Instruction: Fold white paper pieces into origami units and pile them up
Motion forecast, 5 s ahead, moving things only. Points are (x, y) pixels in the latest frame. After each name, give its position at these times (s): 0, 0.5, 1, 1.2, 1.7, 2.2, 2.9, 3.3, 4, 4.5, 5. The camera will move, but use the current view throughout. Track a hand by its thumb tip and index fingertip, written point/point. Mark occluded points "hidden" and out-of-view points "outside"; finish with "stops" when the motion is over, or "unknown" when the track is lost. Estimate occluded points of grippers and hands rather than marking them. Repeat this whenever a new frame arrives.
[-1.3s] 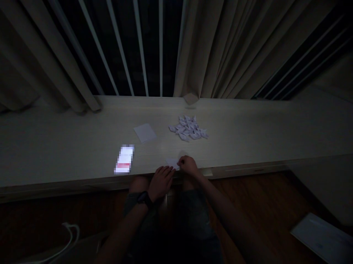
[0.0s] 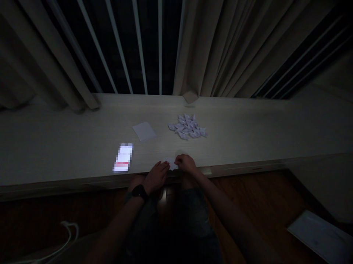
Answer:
white paper piece being folded: (172, 165) (172, 165) (172, 166) (173, 166) (169, 161) (169, 161) (170, 161) (170, 161) stops
left hand: (167, 174)/(172, 167) (165, 175)/(172, 167) (169, 172)/(174, 165) (169, 173)/(174, 166) (167, 164)/(172, 158) (167, 164)/(172, 158) (167, 165)/(172, 158) (167, 167)/(172, 160) (168, 169)/(173, 161) (168, 168)/(172, 161) (165, 167)/(171, 159)
right hand: (176, 162)/(176, 162) (176, 162)/(176, 162) (175, 162)/(176, 162) (175, 162)/(175, 161) (172, 162)/(169, 159) (174, 169)/(169, 162) (174, 166)/(170, 159) (174, 165)/(169, 160) (177, 161)/(172, 157) (174, 158)/(175, 158) (173, 163)/(172, 162)

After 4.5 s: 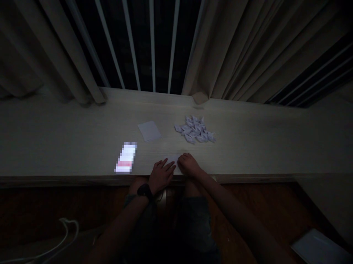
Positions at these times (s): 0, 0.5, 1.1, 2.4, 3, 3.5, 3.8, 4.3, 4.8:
left hand: (173, 174)/(178, 166) (170, 172)/(177, 164) (169, 172)/(176, 165) (171, 168)/(170, 156) (172, 168)/(171, 158) (170, 169)/(170, 160) (170, 169)/(169, 161) (171, 169)/(170, 162) (171, 170)/(175, 166)
right hand: (180, 163)/(180, 163) (178, 168)/(177, 166) (178, 168)/(176, 166) (173, 166)/(175, 160) (173, 167)/(173, 160) (174, 165)/(174, 158) (174, 166)/(174, 161) (174, 167)/(175, 162) (175, 167)/(174, 166)

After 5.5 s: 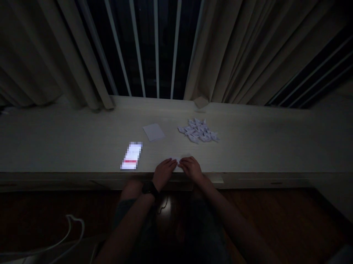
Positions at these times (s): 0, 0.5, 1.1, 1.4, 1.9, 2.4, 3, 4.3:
left hand: (174, 169)/(179, 164) (173, 168)/(178, 162) (173, 165)/(174, 160) (173, 164)/(173, 157) (172, 165)/(172, 159) (171, 165)/(172, 160) (171, 165)/(172, 159) (173, 161)/(171, 156)
right hand: (180, 165)/(179, 164) (184, 166)/(182, 162) (183, 170)/(181, 166) (179, 169)/(177, 170) (173, 158)/(173, 159) (172, 155)/(173, 156) (175, 162)/(176, 163) (181, 158)/(180, 159)

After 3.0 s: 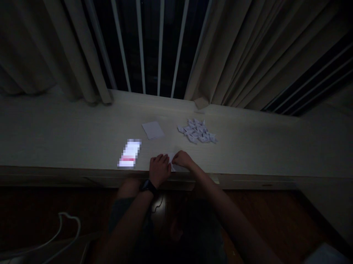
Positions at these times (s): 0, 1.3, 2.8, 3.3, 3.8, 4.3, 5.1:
white paper piece being folded: (174, 164) (175, 162) (168, 156) (171, 157) (173, 157) (174, 159) (175, 156)
left hand: (170, 164)/(171, 158) (172, 161)/(171, 156) (165, 157)/(163, 156) (168, 154)/(165, 160) (169, 155)/(167, 154) (172, 158)/(172, 157) (173, 156)/(170, 158)
right hand: (174, 162)/(174, 162) (180, 158)/(179, 158) (175, 156)/(174, 157) (177, 156)/(178, 161) (179, 156)/(177, 155) (178, 158)/(177, 157) (178, 159)/(180, 159)

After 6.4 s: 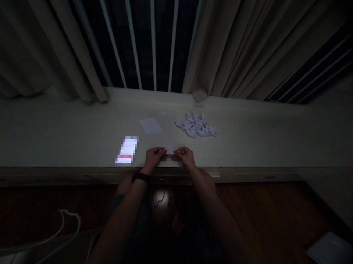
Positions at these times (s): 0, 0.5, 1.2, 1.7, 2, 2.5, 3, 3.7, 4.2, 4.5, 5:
left hand: (168, 150)/(166, 149) (167, 150)/(165, 151) (170, 154)/(166, 156) (170, 153)/(166, 155) (171, 159)/(168, 157) (171, 160)/(169, 159) (171, 159)/(166, 160) (171, 158)/(168, 159) (170, 155)/(166, 155) (171, 160)/(169, 153) (171, 158)/(167, 154)

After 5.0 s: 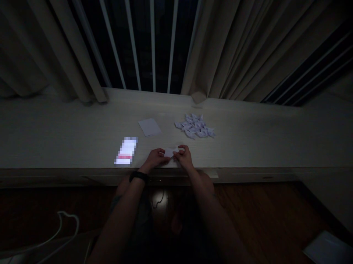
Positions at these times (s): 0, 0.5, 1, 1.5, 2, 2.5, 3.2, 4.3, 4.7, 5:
left hand: (171, 159)/(166, 154) (169, 163)/(167, 156) (170, 162)/(168, 155) (168, 161)/(166, 155) (172, 161)/(169, 156) (172, 155)/(168, 148) (172, 155)/(169, 149) (177, 159)/(177, 153) (172, 155)/(173, 153) (171, 155)/(172, 151)
right hand: (175, 152)/(180, 147) (174, 159)/(176, 148) (179, 157)/(180, 146) (179, 155)/(183, 147) (180, 158)/(182, 149) (176, 154)/(174, 155) (176, 155)/(174, 155) (176, 155)/(174, 157) (176, 155)/(174, 156) (177, 156)/(177, 150)

